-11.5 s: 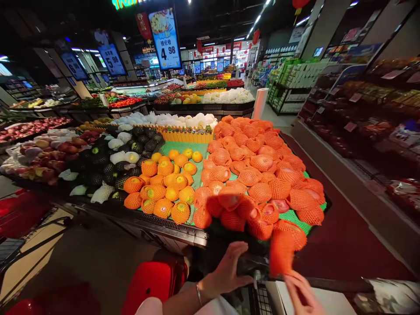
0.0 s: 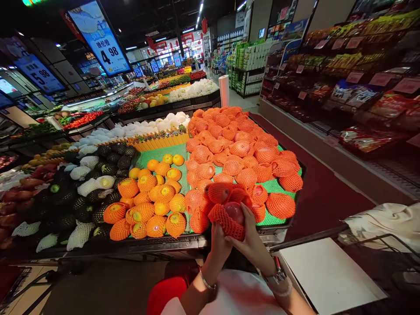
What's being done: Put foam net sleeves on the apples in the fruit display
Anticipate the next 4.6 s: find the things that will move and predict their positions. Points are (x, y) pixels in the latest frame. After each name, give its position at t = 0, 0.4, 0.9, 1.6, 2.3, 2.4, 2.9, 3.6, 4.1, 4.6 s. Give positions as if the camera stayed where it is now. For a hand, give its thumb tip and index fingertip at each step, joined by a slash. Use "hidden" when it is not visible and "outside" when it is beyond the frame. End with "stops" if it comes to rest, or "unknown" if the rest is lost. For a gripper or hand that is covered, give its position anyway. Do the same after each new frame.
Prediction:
orange foam net sleeve: (225, 223) (226, 220) (232, 221) (239, 226) (242, 227) (242, 227) (236, 231) (241, 244) (244, 231) (243, 227)
red apple: (233, 216) (233, 218) (234, 226) (239, 228) (242, 230) (242, 230) (237, 231) (241, 241) (246, 235) (243, 232)
right hand: (226, 233)/(240, 204) (235, 225)/(236, 205) (238, 224)/(240, 209) (245, 225)/(244, 210) (245, 225)/(244, 209) (245, 225)/(243, 209) (241, 232)/(235, 214) (253, 243)/(236, 221) (257, 225)/(245, 211) (256, 224)/(251, 211)

